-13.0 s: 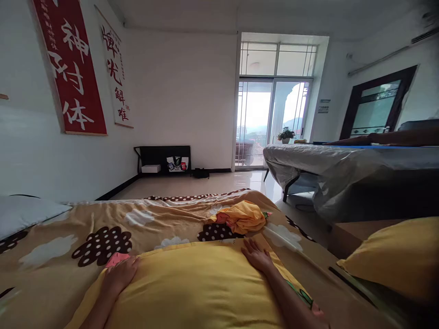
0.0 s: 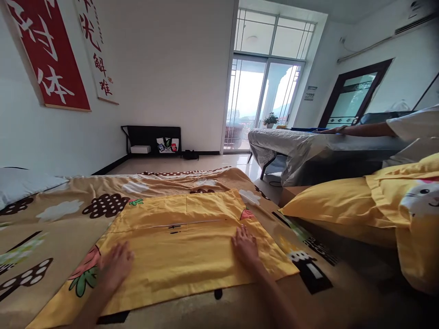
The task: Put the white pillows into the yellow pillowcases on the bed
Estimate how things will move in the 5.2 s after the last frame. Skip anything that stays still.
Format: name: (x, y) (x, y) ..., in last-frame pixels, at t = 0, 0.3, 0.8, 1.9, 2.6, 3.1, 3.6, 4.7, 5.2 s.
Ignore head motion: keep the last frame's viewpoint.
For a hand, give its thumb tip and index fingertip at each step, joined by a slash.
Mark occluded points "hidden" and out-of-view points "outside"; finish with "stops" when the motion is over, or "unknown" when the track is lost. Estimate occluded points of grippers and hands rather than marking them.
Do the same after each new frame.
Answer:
yellow pillowcase with carrot print: (182, 247) (184, 244) (184, 244) (183, 240) stops
left hand: (132, 253)/(135, 239) (186, 243)/(190, 233) (185, 246)/(187, 234) (93, 283)/(108, 267) unknown
right hand: (231, 236)/(234, 227) (187, 252)/(187, 236) (170, 303)/(164, 298) (242, 249)/(246, 238) (244, 251)/(247, 240) (182, 245)/(180, 233) (232, 241)/(234, 229) (213, 246)/(206, 233) (187, 212)/(184, 207)

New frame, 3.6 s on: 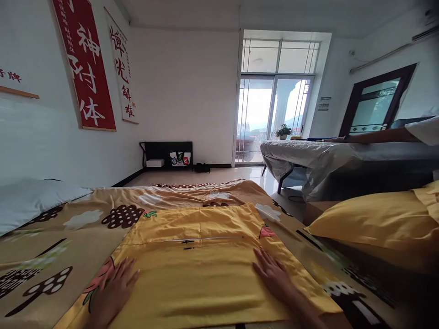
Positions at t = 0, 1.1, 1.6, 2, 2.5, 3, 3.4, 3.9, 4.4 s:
left hand: (130, 284)/(141, 270) (177, 272)/(180, 257) (200, 226)/(202, 220) unknown
right hand: (252, 263)/(253, 249) (230, 268)/(222, 252) (201, 227)/(198, 222) (243, 218)/(245, 211) (206, 218)/(205, 212) (232, 220)/(232, 214) (244, 229)/(245, 224) (201, 242)/(197, 244) (199, 230)/(195, 232)

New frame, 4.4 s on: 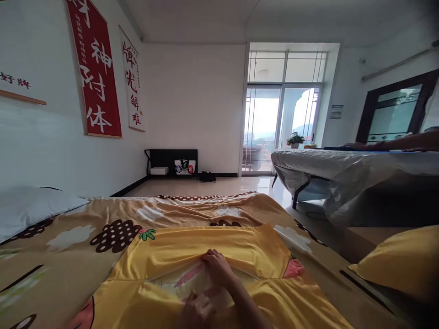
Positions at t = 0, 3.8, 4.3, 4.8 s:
yellow pillowcase with carrot print: (199, 281) outside stops
white pillow: (33, 207) hidden hidden (293, 290)
right hand: (206, 260)/(201, 263) (187, 227)/(213, 196) unknown

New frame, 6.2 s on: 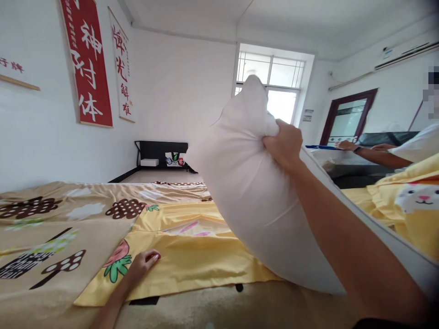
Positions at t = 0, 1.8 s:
yellow pillowcase with carrot print: (189, 249) (198, 222)
white pillow: (285, 206) (278, 196)
left hand: (161, 257)/(161, 261) (167, 216)/(159, 204)
right hand: (269, 138)/(269, 132) (264, 154)/(255, 147)

